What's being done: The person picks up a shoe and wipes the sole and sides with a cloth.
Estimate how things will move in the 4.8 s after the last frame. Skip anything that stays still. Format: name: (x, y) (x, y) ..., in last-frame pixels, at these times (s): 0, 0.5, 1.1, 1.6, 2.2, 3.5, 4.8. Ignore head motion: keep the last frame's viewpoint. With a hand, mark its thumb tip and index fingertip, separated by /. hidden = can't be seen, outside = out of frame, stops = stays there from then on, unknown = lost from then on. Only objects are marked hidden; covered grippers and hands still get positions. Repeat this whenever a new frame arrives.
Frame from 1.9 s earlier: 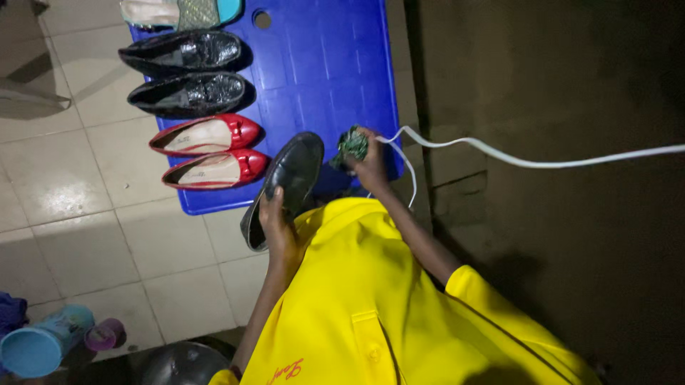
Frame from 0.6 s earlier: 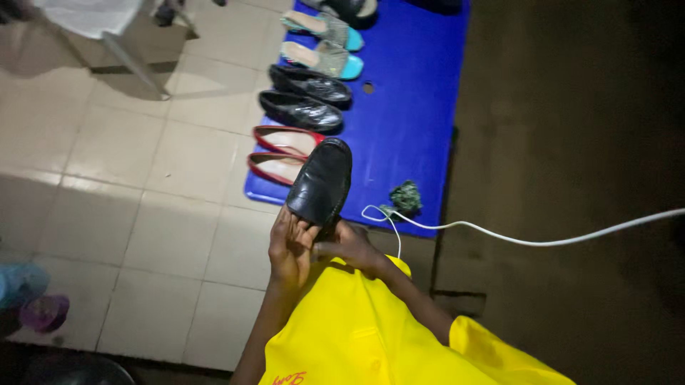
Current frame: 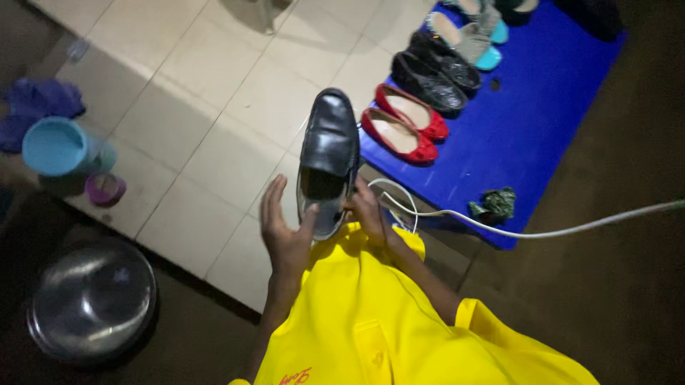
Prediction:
black leather loafer: (327, 163) (261, 118) outside outside outside outside outside
left hand: (308, 207)/(281, 181) (276, 175)/(260, 148) (220, 46)/(210, 21) outside outside outside outside
right hand: (350, 196)/(343, 177) (286, 167)/(299, 124) (242, 60)/(256, 21) outside outside outside outside

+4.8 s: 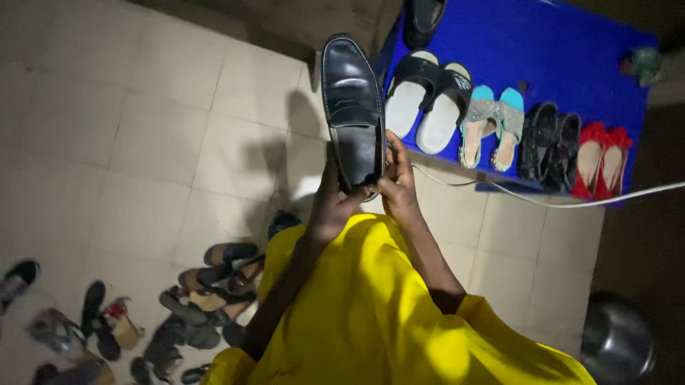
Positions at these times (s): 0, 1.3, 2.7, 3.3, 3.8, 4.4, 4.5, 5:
black leather loafer: (353, 114) (403, 57) (447, 32) (431, 31) (451, 13) (443, 22) stops
left hand: (369, 188)/(338, 142) (389, 42)/(402, 33) outside outside outside (418, 64)/(457, 69) (396, 89)/(431, 98) (342, 153)/(371, 172)
right hand: (379, 183)/(388, 131) (401, 82)/(434, 58) (458, 42)/(471, 42) (454, 41)/(466, 35) (462, 11)/(491, 22) (404, 58)/(452, 74) (387, 79)/(434, 96) (340, 143)/(372, 168)

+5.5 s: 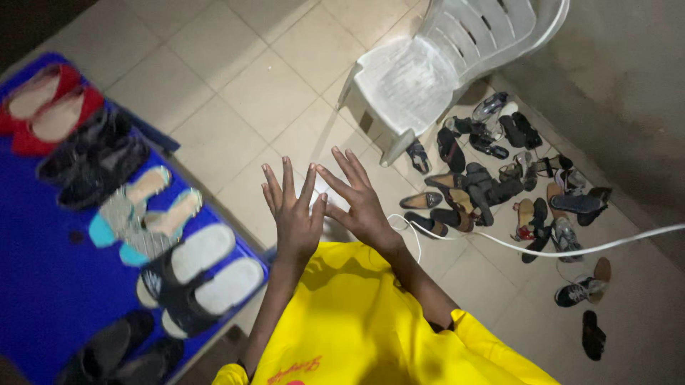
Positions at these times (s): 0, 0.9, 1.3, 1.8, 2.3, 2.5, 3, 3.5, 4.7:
left hand: (323, 198)/(314, 168) (324, 39)/outside (289, 13)/outside outside outside outside outside outside outside
right hand: (320, 210)/(319, 169) (323, 42)/outside (289, 15)/outside outside outside outside outside outside outside

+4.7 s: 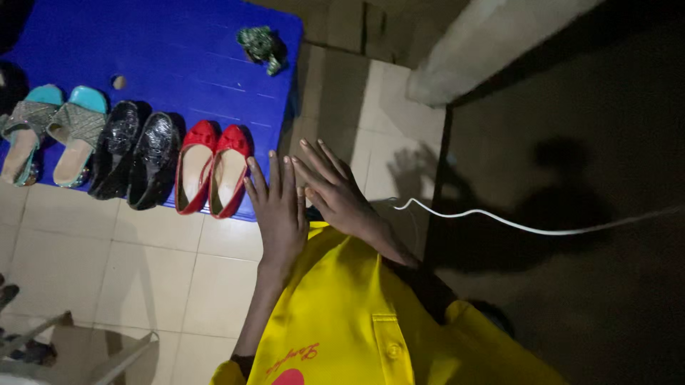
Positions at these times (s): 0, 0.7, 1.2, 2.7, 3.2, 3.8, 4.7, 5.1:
left hand: (300, 188)/(286, 158) (257, 148)/(223, 127) (296, 215)/(263, 214) outside outside outside outside outside
right hand: (306, 190)/(295, 158) (264, 148)/(230, 127) (300, 213)/(266, 211) outside outside outside outside outside

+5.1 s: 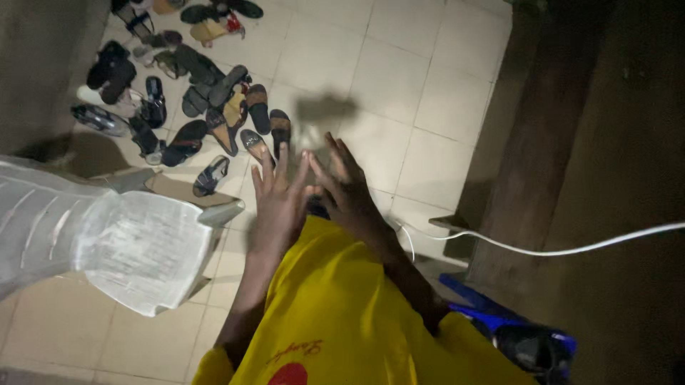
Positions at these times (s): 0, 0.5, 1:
left hand: (314, 194)/(305, 158) (318, 97)/(326, 52) (386, 28)/outside
right hand: (315, 191)/(311, 157) (336, 89)/(330, 50) (387, 22)/outside

